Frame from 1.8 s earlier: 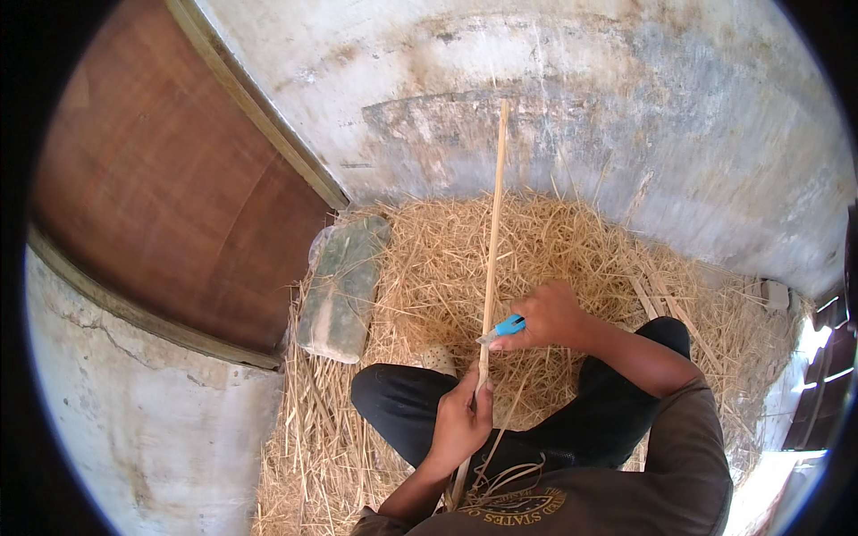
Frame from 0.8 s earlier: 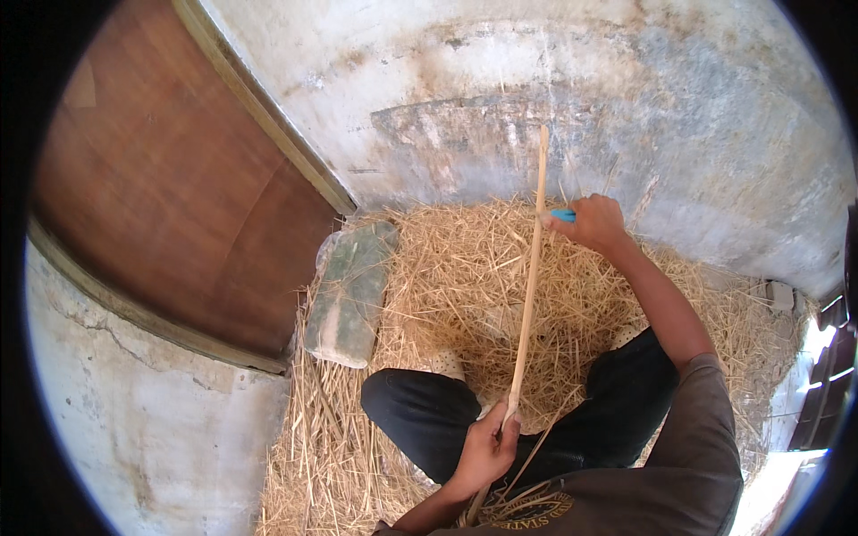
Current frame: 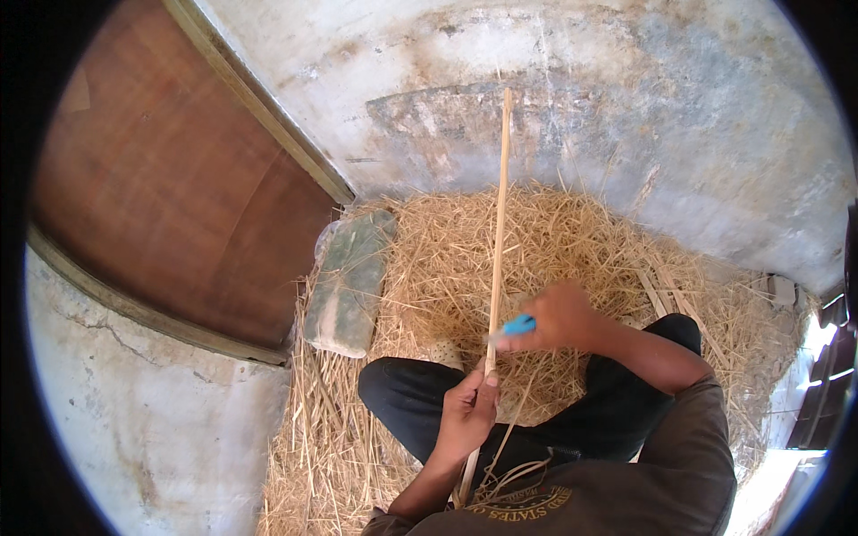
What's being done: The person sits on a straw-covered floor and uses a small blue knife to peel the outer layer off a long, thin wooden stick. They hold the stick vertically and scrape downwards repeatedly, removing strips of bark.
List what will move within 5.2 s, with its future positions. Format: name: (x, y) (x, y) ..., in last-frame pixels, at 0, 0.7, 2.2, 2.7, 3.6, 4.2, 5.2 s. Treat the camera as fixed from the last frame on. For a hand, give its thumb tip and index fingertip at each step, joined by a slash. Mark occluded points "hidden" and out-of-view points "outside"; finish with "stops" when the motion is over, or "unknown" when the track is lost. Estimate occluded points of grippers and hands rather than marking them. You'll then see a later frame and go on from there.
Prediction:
long thin wooden stick: (496, 288) (513, 303) (515, 307) (492, 278) (555, 309) (508, 292) (502, 301)
small blue knife: (513, 327) (536, 245) (610, 202) (511, 308) (607, 175) (518, 333) (506, 326)
left hand: (494, 380)/(503, 361) (500, 406)/(495, 379) (495, 407)/(507, 395) (494, 374)/(500, 356) (523, 433)/(526, 413) (493, 364)/(508, 374) (492, 378)/(489, 379)
right hand: (505, 344)/(543, 322) (512, 275)/(557, 267) (591, 198)/(618, 218) (503, 333)/(540, 308) (584, 173)/(613, 203) (509, 353)/(544, 332) (501, 330)/(542, 313)

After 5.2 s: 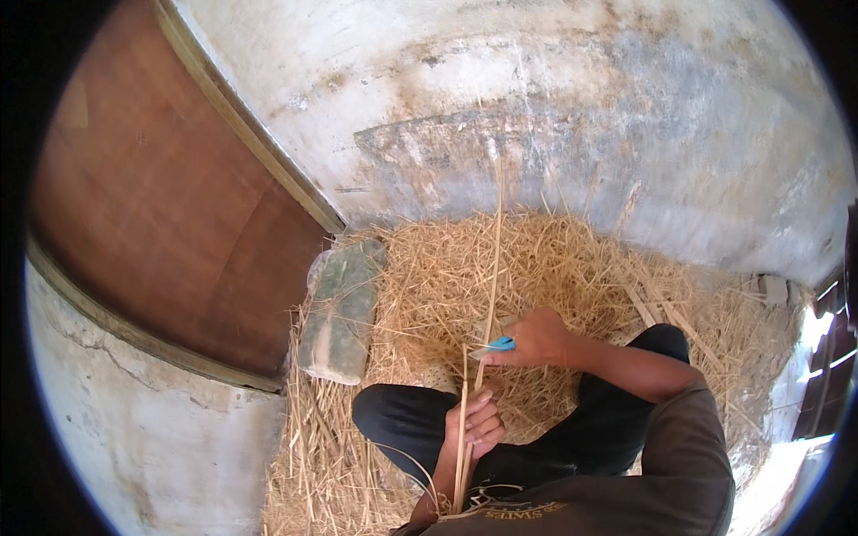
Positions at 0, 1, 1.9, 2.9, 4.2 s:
long thin wooden stick: (489, 322) (545, 359) (487, 314) (520, 301) (487, 277)
small blue knife: (496, 346) hidden (499, 345) (552, 175) (507, 337)
left hand: (484, 396)/(481, 397) (490, 494)/(490, 488) (511, 403)/(490, 405) (528, 450)/(501, 449) (510, 375)/(487, 377)
right hand: (490, 349)/(531, 331) (599, 160)/(621, 189) (490, 355)/(520, 334) (534, 179)/(570, 195) (504, 348)/(533, 327)

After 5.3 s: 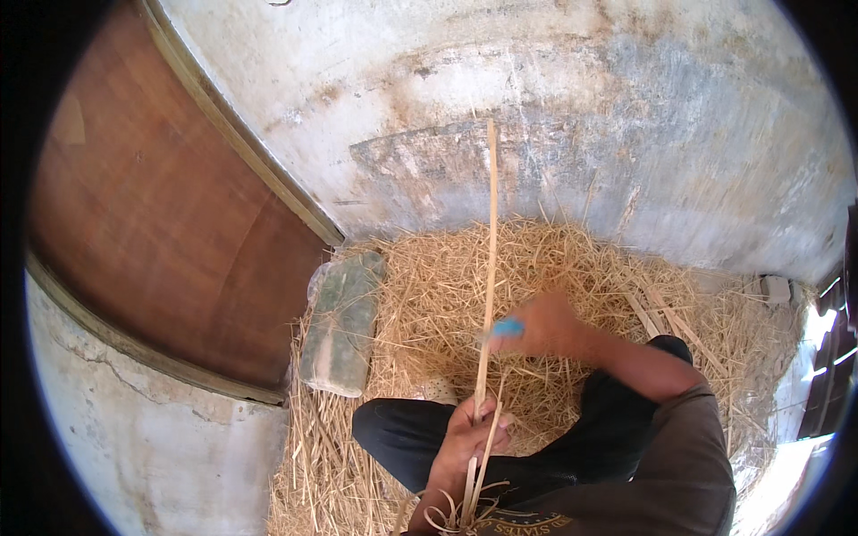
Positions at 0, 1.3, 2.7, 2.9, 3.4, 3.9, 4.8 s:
long thin wooden stick: (488, 315) (504, 368) (476, 326) (490, 329) (513, 349) (497, 356) (496, 314)
small blue knife: (503, 330) (631, 209) (548, 252) (534, 242) (568, 203) (603, 231) (518, 281)
left hand: (505, 420)/(482, 413) (493, 497)/(478, 495) (476, 466)/(458, 469) (478, 472)/(460, 474) (493, 500)/(474, 494) (481, 485)/(468, 489) (476, 410)/(484, 431)
right hand: (497, 333)/(532, 315) (606, 198)/(627, 219) (537, 260)/(565, 264) (526, 249)/(547, 252) (557, 211)/(580, 213) (588, 230)/(609, 244) (495, 326)/(534, 312)

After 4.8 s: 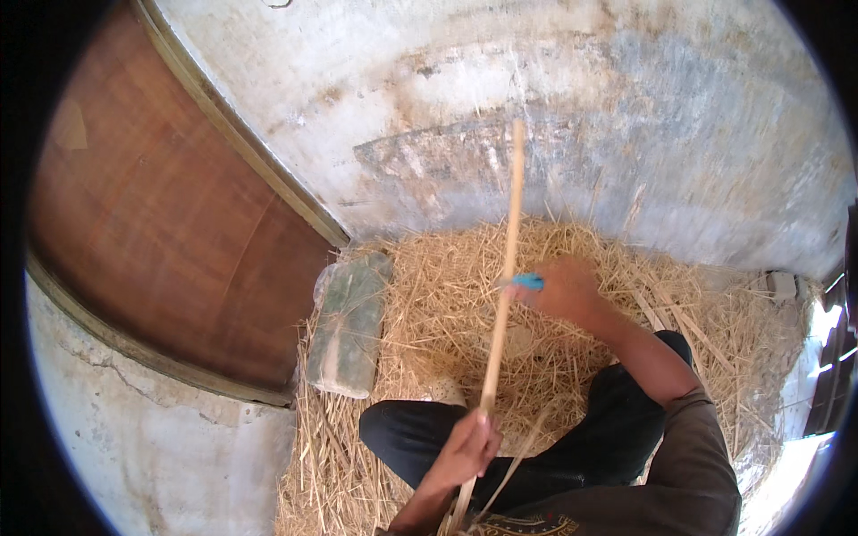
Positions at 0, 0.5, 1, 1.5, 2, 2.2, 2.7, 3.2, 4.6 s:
long thin wooden stick: (503, 315) (493, 321) (501, 326) (550, 332) (488, 315) (515, 328) (516, 367) (479, 310) (522, 325)
small blue knife: (524, 281) (518, 300) (517, 338) (605, 181) (532, 291) (543, 264) (636, 204) (497, 370) (554, 217)
left hand: (484, 412)/(492, 432) (492, 425)/(494, 440) (506, 467)/(493, 471) (500, 496)/(499, 481) (497, 445)/(479, 448) (510, 474)/(492, 475) (497, 502)/(482, 506) (484, 402)/(490, 414) (511, 469)/(511, 469)
right hand: (502, 328)/(541, 312) (509, 303)/(547, 287) (507, 352)/(545, 323) (589, 165)/(615, 183) (523, 302)/(553, 295) (532, 272)/(562, 268) (615, 191)/(632, 221) (491, 389)/(526, 360) (533, 233)/(569, 244)

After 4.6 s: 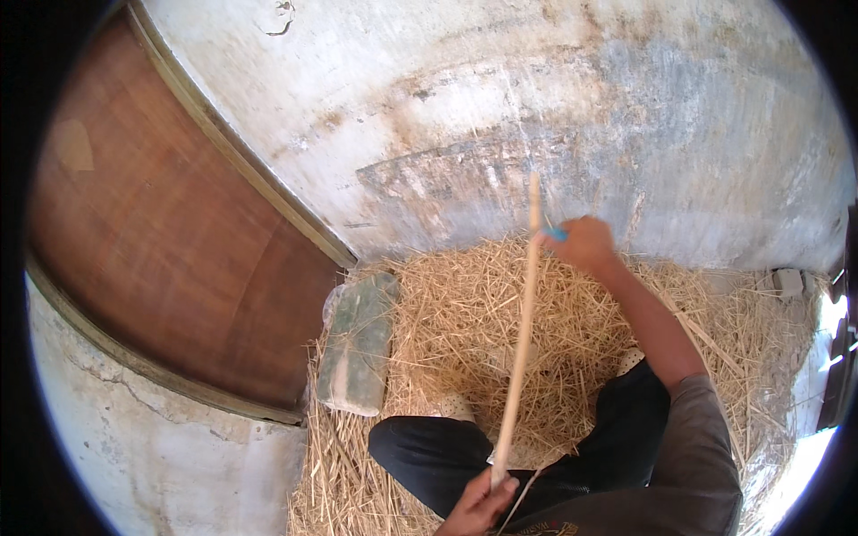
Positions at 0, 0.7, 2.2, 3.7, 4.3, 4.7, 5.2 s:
long thin wooden stick: (523, 342) (550, 366) (473, 339) (495, 360) (482, 362) (531, 368) (462, 353)
small blue knife: (554, 233) (592, 242) (576, 265) (508, 399) (497, 378) (572, 207) (525, 354)
left hand: (514, 482)/(514, 482) (511, 487)/(517, 497) (464, 453)/(470, 472) (513, 480)/(490, 477) (492, 489)/(476, 486) (507, 523)/(495, 516) (479, 458)/(462, 461)
right hand: (533, 250)/(570, 259) (591, 241)/(618, 241) (558, 268)/(583, 280) (502, 412)/(538, 382) (492, 377)/(532, 353) (571, 196)/(603, 209) (517, 368)/(548, 351)

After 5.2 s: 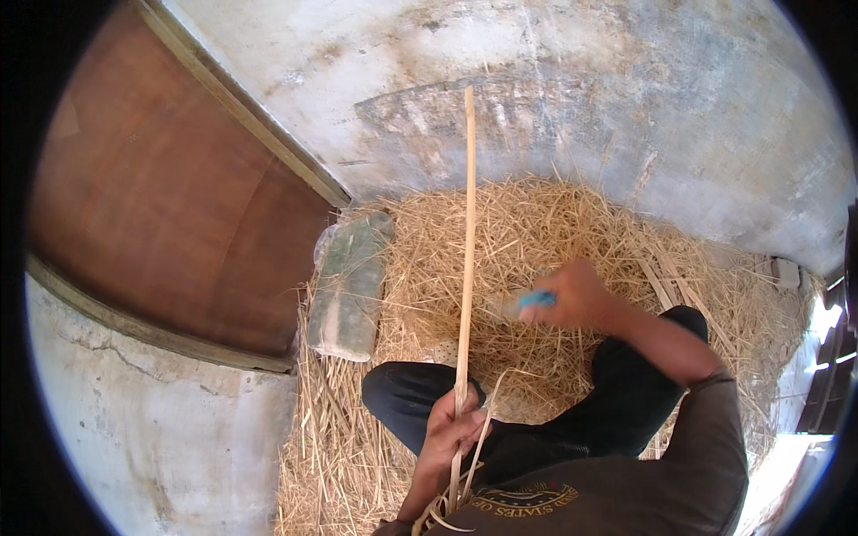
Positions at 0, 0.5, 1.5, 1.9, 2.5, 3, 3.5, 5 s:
long thin wooden stick: (466, 295) (493, 290) (507, 290) (534, 303) (467, 298) (488, 302) (491, 298) (506, 304)
small blue knife: (532, 300) (500, 358) (532, 230) (568, 147) (513, 321) (501, 346) (506, 316) (531, 243)
left hand: (482, 413)/(463, 415) (488, 422)/(480, 415) (504, 452)/(483, 441) (502, 491)/(493, 475) (466, 396)/(471, 411) (481, 409)/(490, 423) (482, 415)/(488, 429) (485, 438)/(490, 453)
right hand: (523, 315)/(555, 298) (498, 366)/(536, 339) (511, 264)/(548, 248) (560, 141)/(593, 153) (507, 339)/(544, 313) (494, 365)/(525, 332) (499, 327)/(534, 303) (520, 257)/(556, 251)

